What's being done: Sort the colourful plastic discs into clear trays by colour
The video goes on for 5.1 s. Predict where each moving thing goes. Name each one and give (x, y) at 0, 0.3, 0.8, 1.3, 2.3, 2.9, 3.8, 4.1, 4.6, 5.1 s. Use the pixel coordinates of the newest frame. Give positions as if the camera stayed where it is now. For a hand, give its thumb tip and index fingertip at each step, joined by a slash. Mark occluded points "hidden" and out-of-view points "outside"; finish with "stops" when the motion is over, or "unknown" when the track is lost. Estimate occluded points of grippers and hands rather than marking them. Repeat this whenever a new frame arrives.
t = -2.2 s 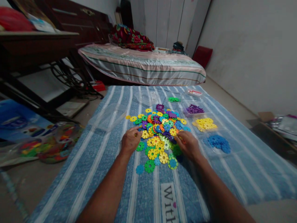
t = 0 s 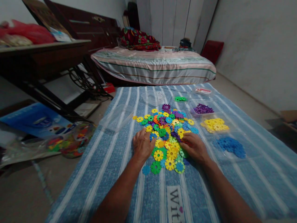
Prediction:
dark blue plastic disc: (153, 137) (154, 137) (175, 145) (208, 130) hidden hidden hidden hidden hidden hidden
left hand: (153, 139)/(151, 135) (155, 137)/(154, 136) (174, 146)/(175, 148) (153, 132)/(154, 132) (149, 136)/(149, 136) (170, 144)/(172, 145) (166, 140)/(166, 138) (166, 140)/(166, 141) (166, 140)/(167, 141) (159, 136)/(161, 137)
right hand: (181, 143)/(181, 141) (181, 142)/(181, 140) (175, 149)/(173, 146) (206, 133)/(204, 135) (186, 140)/(184, 141) (175, 149)/(174, 149) (193, 135)/(189, 136) (189, 137)/(186, 138) (184, 139)/(183, 142) (177, 139)/(177, 140)

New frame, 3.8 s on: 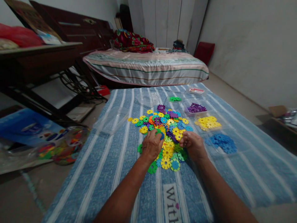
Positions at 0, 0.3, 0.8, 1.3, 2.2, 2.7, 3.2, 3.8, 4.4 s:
dark blue plastic disc: (161, 136) (162, 137) (161, 137) hidden hidden (161, 137) (164, 143) (234, 137) hidden
purple plastic disc: hidden hidden (171, 136) (170, 135) (190, 107) hidden hidden hidden hidden
left hand: (162, 140)/(162, 139) (162, 140)/(161, 141) (161, 140)/(162, 141) (154, 137)/(156, 138) (149, 135)/(151, 137) (157, 138)/(158, 141) (160, 140)/(162, 143) (153, 136)/(154, 135) (144, 134)/(146, 135)
right hand: (187, 133)/(183, 135) (182, 136)/(181, 137) (178, 138)/(177, 141) (172, 139)/(172, 140) (189, 105)/(188, 111) (166, 134)/(165, 132) (164, 143)/(167, 147) (182, 133)/(182, 135) (158, 160)/(157, 155)

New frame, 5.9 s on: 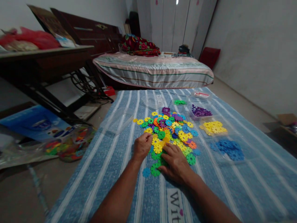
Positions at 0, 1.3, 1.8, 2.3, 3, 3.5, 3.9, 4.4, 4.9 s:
green plastic disc: hidden (153, 154) (153, 154) (153, 154) (153, 154) (153, 154) (149, 156) (160, 134) (170, 114)
green plastic disc: (163, 160) (179, 102) hidden hidden hidden hidden hidden hidden hidden
right hand: (159, 167)/(161, 160) (175, 104)/(177, 107) (155, 172)/(156, 166) (154, 171)/(158, 172) (176, 106)/(177, 109) (161, 143)/(159, 146) (147, 163)/(149, 154) (150, 152)/(149, 154) (173, 110)/(174, 117)

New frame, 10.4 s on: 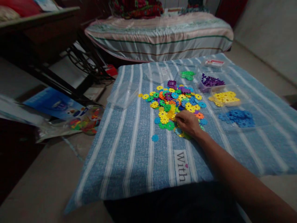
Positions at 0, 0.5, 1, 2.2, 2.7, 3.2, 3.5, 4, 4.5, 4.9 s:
yellow plastic disc: hidden hidden hidden (164, 119) (164, 119) (164, 119) (164, 119) (164, 119) (163, 111) (167, 109)
right hand: (178, 119)/(176, 121) (177, 119)/(176, 122) (176, 119)/(176, 123) (174, 117)/(174, 121) (173, 116)/(173, 121) (174, 116)/(174, 121) (174, 116)/(174, 121) (174, 116)/(173, 120) (167, 117)/(165, 114) (168, 115)/(168, 117)

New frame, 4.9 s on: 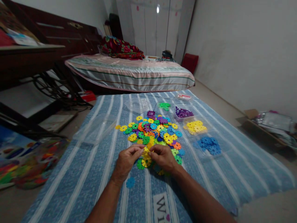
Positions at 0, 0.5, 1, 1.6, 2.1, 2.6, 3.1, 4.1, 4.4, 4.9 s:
light blue plastic disc: (130, 183) (130, 183) (130, 183) (130, 183) (130, 183) (130, 183) (134, 185) (146, 175) stops
yellow plastic disc: (146, 162) (146, 162) (146, 162) (145, 161) (150, 151) hidden hidden hidden hidden hidden
left hand: (144, 150)/(144, 153) (146, 153)/(144, 154) (149, 166)/(148, 161) (148, 158)/(146, 162) (146, 154)/(146, 155) (136, 154)/(133, 158) (137, 178)/(137, 169) (144, 161)/(143, 165) (140, 156)/(139, 159) (141, 154)/(141, 157)
right hand: (149, 153)/(149, 155) (179, 128)/(178, 130) (165, 140)/(165, 142) (151, 160)/(147, 163) (151, 155)/(153, 158) unknown

